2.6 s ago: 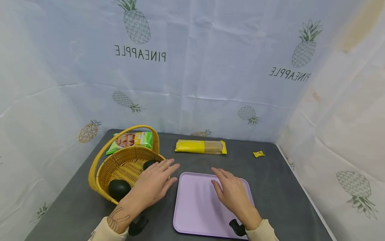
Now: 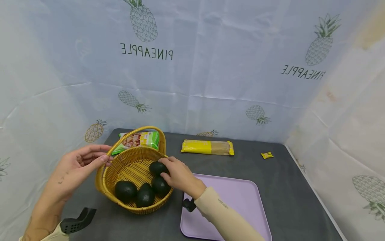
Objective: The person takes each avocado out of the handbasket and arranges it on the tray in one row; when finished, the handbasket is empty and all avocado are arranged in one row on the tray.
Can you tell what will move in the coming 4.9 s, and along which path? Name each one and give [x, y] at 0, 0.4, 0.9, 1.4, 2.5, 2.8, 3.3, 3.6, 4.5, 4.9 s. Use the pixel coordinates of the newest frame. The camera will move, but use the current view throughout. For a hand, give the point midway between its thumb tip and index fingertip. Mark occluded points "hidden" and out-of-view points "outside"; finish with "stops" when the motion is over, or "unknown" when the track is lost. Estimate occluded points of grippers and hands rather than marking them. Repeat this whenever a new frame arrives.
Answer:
dark green avocado: [158, 169] [158, 169] [158, 169] [152, 170] [151, 168] [149, 168] [149, 169] [148, 166] [158, 158] [162, 156]
right hand: [157, 169] [154, 168] [152, 170] [150, 169] [149, 170] [147, 170] [145, 172] [144, 169] [153, 160] [157, 158]

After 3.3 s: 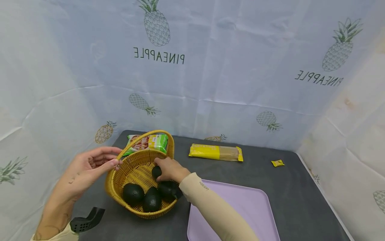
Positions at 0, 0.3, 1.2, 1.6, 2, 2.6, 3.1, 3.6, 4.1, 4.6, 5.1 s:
dark green avocado: [158, 173] [157, 170] [168, 162] [171, 161] [187, 161] [202, 169] [206, 183] [204, 197] [202, 200] stops
right hand: [153, 175] [152, 173] [162, 164] [166, 162] [182, 162] [198, 169] [203, 184] [200, 198] [197, 202] stops

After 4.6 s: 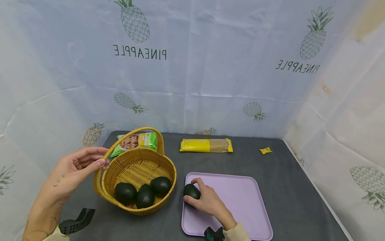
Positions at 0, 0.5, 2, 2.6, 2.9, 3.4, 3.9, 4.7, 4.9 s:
right hand: [187, 194] [187, 193] [172, 165] [154, 172] [152, 176] [151, 183] [152, 188] stops

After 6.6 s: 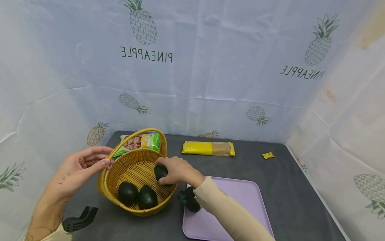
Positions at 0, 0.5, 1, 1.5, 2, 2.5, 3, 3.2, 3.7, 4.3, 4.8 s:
dark green avocado: [162, 174] [173, 168] [186, 165] [198, 167] [212, 174] [213, 187] [211, 200] stops
right hand: [155, 176] [166, 169] [179, 164] [193, 164] [208, 171] [209, 184] [207, 197] [207, 200] [207, 200] [211, 199] [213, 194]

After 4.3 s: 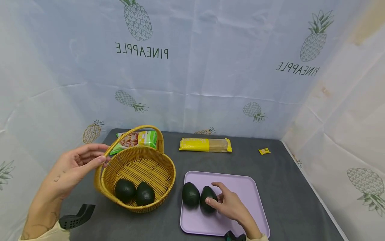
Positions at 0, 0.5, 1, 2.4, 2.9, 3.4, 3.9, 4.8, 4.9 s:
right hand: [208, 195] [210, 190] [203, 181] [164, 171] [151, 177] [142, 186] [138, 193] [134, 195] [134, 195]

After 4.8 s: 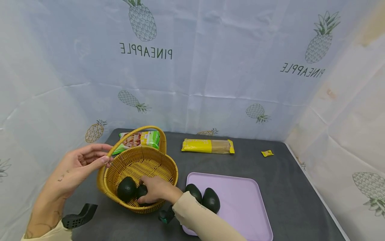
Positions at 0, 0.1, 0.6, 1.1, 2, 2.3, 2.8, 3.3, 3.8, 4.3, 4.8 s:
dark green avocado: [144, 194] [144, 194] [146, 192] [151, 187] [161, 177] [169, 174] [198, 168] [218, 172] [228, 187] [230, 202] [229, 204]
right hand: [136, 195] [136, 195] [139, 193] [144, 187] [155, 175] [163, 171] [195, 165] [215, 169] [227, 183] [228, 199] [228, 201]

